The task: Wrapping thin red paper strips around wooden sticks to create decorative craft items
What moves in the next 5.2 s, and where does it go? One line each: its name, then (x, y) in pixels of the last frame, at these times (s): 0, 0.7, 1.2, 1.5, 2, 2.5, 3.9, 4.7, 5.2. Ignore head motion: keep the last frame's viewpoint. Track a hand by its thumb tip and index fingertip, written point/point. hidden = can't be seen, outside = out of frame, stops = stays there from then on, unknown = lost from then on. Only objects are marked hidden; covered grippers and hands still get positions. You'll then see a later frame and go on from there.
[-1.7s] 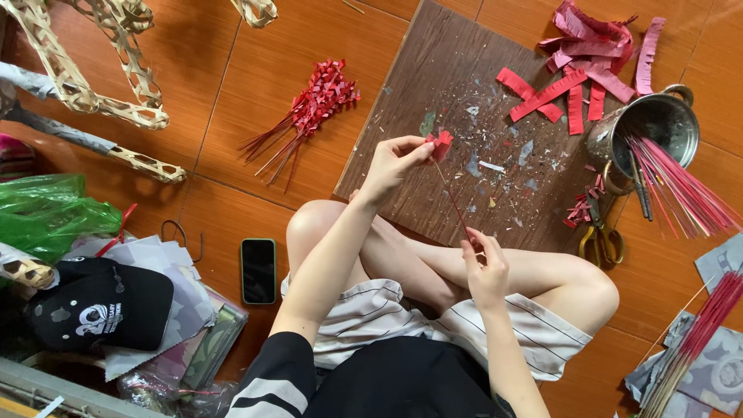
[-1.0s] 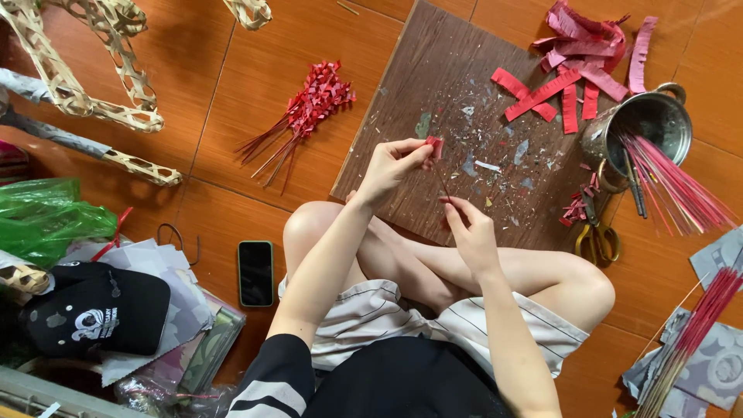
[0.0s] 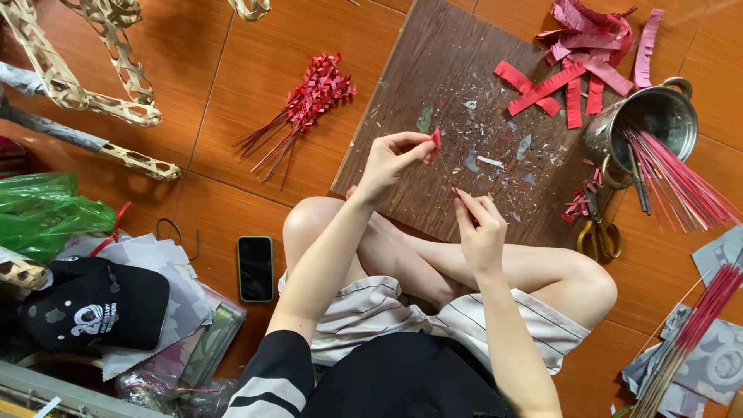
thin red wooden stick: (447, 176) (447, 180) (444, 181) (443, 182) (446, 187) (443, 190) (437, 187) (429, 179) (431, 176)
fringed red paper strip: (435, 140) (433, 143) (432, 146) (438, 144) (439, 151) (439, 155) (442, 155) (440, 154) (437, 146)
right hand: (459, 200)/(456, 189) (458, 200)/(455, 190) (456, 204)/(450, 196) (456, 206)/(447, 197) (457, 208)/(452, 203) (447, 211)/(452, 205) (443, 211)/(435, 210) (431, 210)/(433, 201) (436, 210)/(431, 208)

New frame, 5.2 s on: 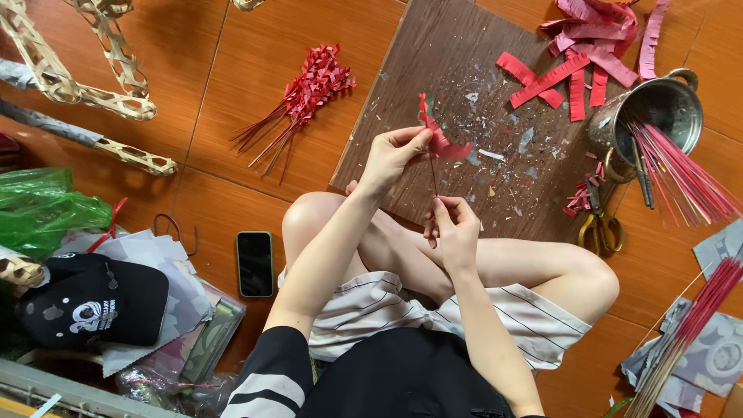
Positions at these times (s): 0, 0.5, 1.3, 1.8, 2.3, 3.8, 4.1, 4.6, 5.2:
fringed red paper strip: (439, 139) (438, 141) (442, 144) (438, 138) (451, 127) (435, 124) (434, 128) stops
left hand: (431, 130)/(432, 129) (436, 130)/(439, 131) (438, 133)/(442, 133) (434, 133)/(436, 131) (444, 143)/(448, 145) (432, 135)/(423, 123) (431, 135)/(427, 128) (431, 137)/(429, 136) (436, 142)/(438, 145)

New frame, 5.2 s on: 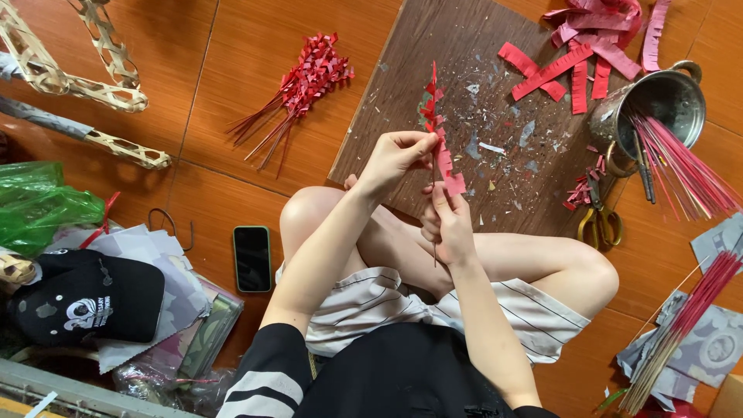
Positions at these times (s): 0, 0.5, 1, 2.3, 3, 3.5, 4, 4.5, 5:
thin red wooden stick: (434, 163) (439, 163) (439, 158) (446, 156) (444, 145) (445, 141) (439, 143) (436, 140) (446, 137)
fringed red paper strip: (437, 125) (443, 124) (438, 121) (450, 124) (450, 105) (443, 100) (433, 103) (432, 107) (446, 107)
left hand: (438, 135)/(439, 138) (443, 142)/(443, 140) (442, 136)/(441, 135) (448, 151)/(451, 153) (445, 147)/(444, 145) (446, 147)/(446, 143) (446, 149)/(443, 152) (450, 148)/(445, 150) (457, 147)/(452, 147)
right hand: (439, 188)/(426, 191) (443, 189)/(430, 196) (441, 183)/(433, 182) (443, 187)/(431, 184) (442, 187)/(431, 185) (446, 188)/(435, 187) (496, 185)/(484, 184) (684, 181)/(700, 173) (698, 168)/(698, 171)

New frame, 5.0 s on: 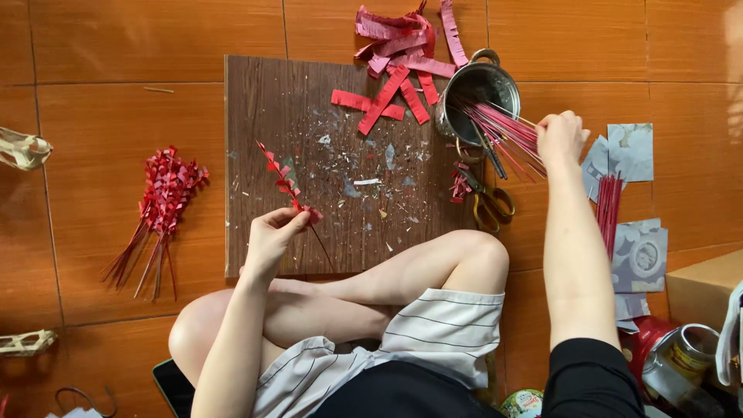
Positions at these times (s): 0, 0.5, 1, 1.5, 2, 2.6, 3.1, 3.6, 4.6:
thin red wooden stick: (298, 208) (292, 206) (276, 207) (274, 211) (272, 212) (264, 212) (258, 199) (261, 198) (270, 206)
fringed red paper strip: (284, 182) (270, 177) (249, 183) (243, 186) (241, 187) (241, 189) (233, 183) (232, 168) (221, 169)
thin red-dyed glue-tipped stick: (517, 117) (482, 146) (423, 176) (350, 230) (363, 228) (480, 129) hidden hidden hidden
left hand: (311, 213)/(309, 212) (299, 204)/(301, 207) (282, 206)/(283, 209) (277, 211)/(282, 211) (274, 211)/(278, 211) (275, 216)/(282, 213) (272, 202)/(273, 203) (265, 201)/(267, 198) (268, 210)/(275, 206)
right hand: (539, 128)/(541, 130) (522, 180)/(514, 174) (475, 222)/(463, 212) (411, 248)/(398, 243) (417, 245)/(406, 242) (506, 190)/(501, 176) (406, 201)/(404, 192) (313, 249)/(307, 248) (324, 251)/(324, 248)

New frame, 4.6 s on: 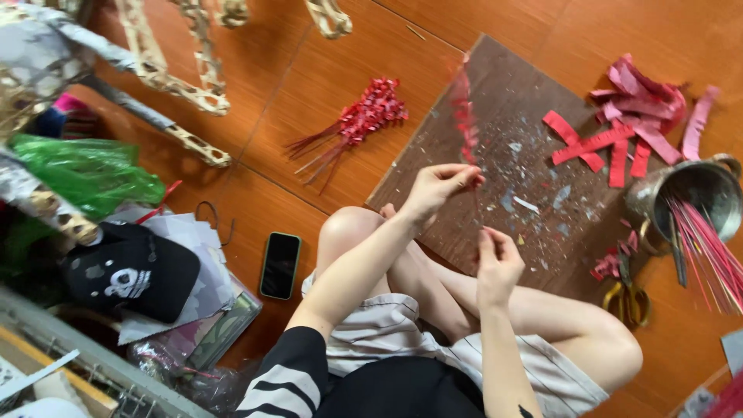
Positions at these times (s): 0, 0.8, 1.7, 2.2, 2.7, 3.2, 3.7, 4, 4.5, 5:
thin red wooden stick: (472, 168) (469, 151) (349, 129) hidden hidden hidden hidden hidden hidden hidden
fringed red paper strip: (466, 116) (450, 118) (372, 112) hidden hidden hidden hidden hidden hidden hidden
fringed red paper strip: (597, 145) (597, 145) (597, 145) (597, 145) (597, 145) (603, 137) (600, 123) (592, 125) (570, 121) (568, 120)
left hand: (477, 171)/(479, 171) (474, 170)/(480, 166) (337, 141)/(333, 137) (466, 218)/(480, 201) (446, 226)/(451, 212) (453, 226)/(457, 211) (451, 231)/(457, 215) (451, 233)/(458, 218) stops
right hand: (484, 232)/(484, 230) (506, 226)/(497, 230) (577, 263)/(558, 261) (707, 279)/(720, 274) (551, 193)/(555, 190) (560, 153)/(560, 154) (584, 128)/(595, 132) (574, 136)/(584, 135) (561, 131)/(569, 118) (555, 133)/(567, 119)

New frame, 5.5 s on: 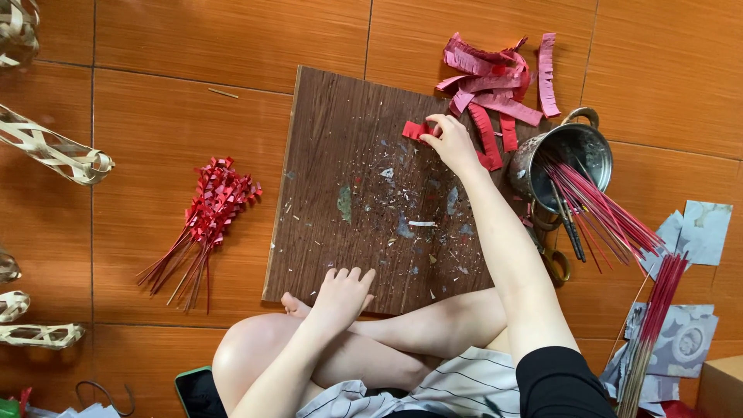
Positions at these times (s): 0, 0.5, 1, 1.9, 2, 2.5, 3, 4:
fringed red paper strip: (425, 131) (425, 130) (427, 132) (448, 194) (413, 241) (395, 325) (388, 297) (354, 290)
left hand: (369, 297)/(370, 273) (369, 297)/(371, 272) (370, 295)/(370, 271) (379, 265)/(380, 242) (384, 272)/(380, 244) (386, 294)/(380, 274) (365, 268)/(366, 263) (350, 260)/(349, 248)
right hand: (422, 137)/(427, 120) (423, 135)/(427, 120) (425, 132)/(428, 130) (451, 211)/(446, 208) (423, 253)/(417, 252) (389, 291)/(393, 295) (613, 213)/(621, 209) (569, 257)/(560, 247)

